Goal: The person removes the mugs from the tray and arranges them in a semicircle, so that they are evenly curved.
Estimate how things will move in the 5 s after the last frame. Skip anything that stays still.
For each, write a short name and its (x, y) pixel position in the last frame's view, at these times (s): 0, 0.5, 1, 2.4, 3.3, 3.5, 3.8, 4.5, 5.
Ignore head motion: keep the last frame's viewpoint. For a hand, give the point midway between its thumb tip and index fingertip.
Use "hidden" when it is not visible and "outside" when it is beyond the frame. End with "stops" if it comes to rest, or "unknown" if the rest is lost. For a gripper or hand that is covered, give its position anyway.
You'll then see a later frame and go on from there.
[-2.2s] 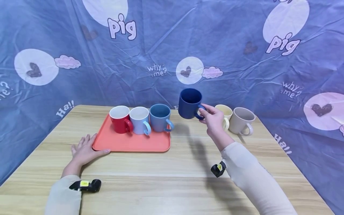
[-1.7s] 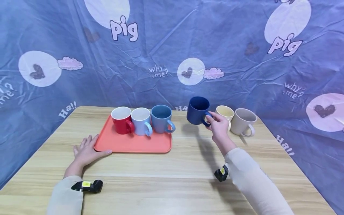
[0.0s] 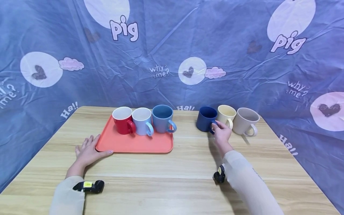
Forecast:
right hand: (218, 122) (219, 121) (220, 121) (186, 119) (172, 122) (172, 122) (172, 122) (173, 122) (179, 119)

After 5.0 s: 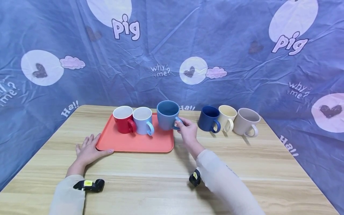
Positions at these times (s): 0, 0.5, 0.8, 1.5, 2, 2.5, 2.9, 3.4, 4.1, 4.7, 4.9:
teal-blue mug: (168, 115) (182, 113) (188, 116) (193, 120) (195, 123) stops
right hand: (180, 119) (194, 119) (200, 122) (205, 126) (208, 128) (209, 128) (210, 128) (210, 128) (210, 127) (204, 116) (195, 115)

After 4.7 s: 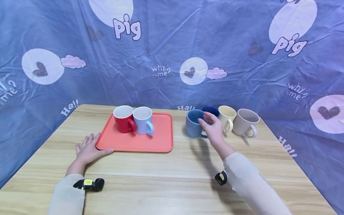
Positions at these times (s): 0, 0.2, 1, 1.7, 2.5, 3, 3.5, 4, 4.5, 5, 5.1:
light blue mug with white interior: (143, 120) (143, 120) (143, 120) (145, 122) (147, 127) (146, 126) (160, 110) (195, 93) (230, 93) (268, 101) (273, 104)
right hand: (205, 117) (196, 115) (158, 124) (151, 127) (156, 131) (158, 128) (172, 113) (209, 96) (246, 97) (286, 107) (291, 110)

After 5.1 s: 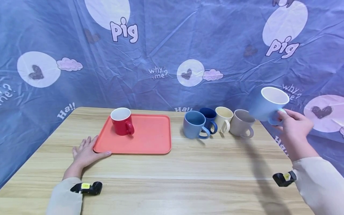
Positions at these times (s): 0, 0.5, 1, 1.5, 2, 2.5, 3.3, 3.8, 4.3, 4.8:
light blue mug with white interior: (268, 105) (277, 121) (271, 131) (266, 136) (263, 138) (260, 136) stops
right hand: (285, 110) (293, 127) (288, 137) (280, 142) (277, 144) (270, 143) (269, 141) (269, 142) (275, 138) (255, 112)

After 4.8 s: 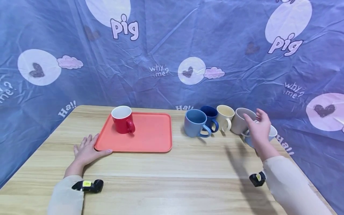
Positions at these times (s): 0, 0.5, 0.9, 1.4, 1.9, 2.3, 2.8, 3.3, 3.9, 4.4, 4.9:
red mug with white interior: (123, 119) (123, 119) (123, 119) (123, 119) (123, 119) (123, 119) (128, 123) (133, 127) (136, 129) (139, 121) (164, 101)
right hand: (257, 111) (208, 98) (175, 103) (147, 114) (133, 122) (130, 124) (136, 126) (141, 130) (146, 132) (152, 124) (178, 104)

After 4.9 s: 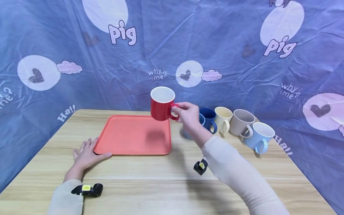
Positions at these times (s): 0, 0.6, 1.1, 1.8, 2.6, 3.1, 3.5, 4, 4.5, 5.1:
red mug with white interior: (162, 103) (213, 91) (251, 99) (289, 118) (297, 141) (289, 149) (283, 151) (279, 152) stops
right hand: (176, 106) (226, 95) (268, 103) (307, 124) (314, 152) (304, 158) (297, 160) (290, 159) (289, 157) (286, 157)

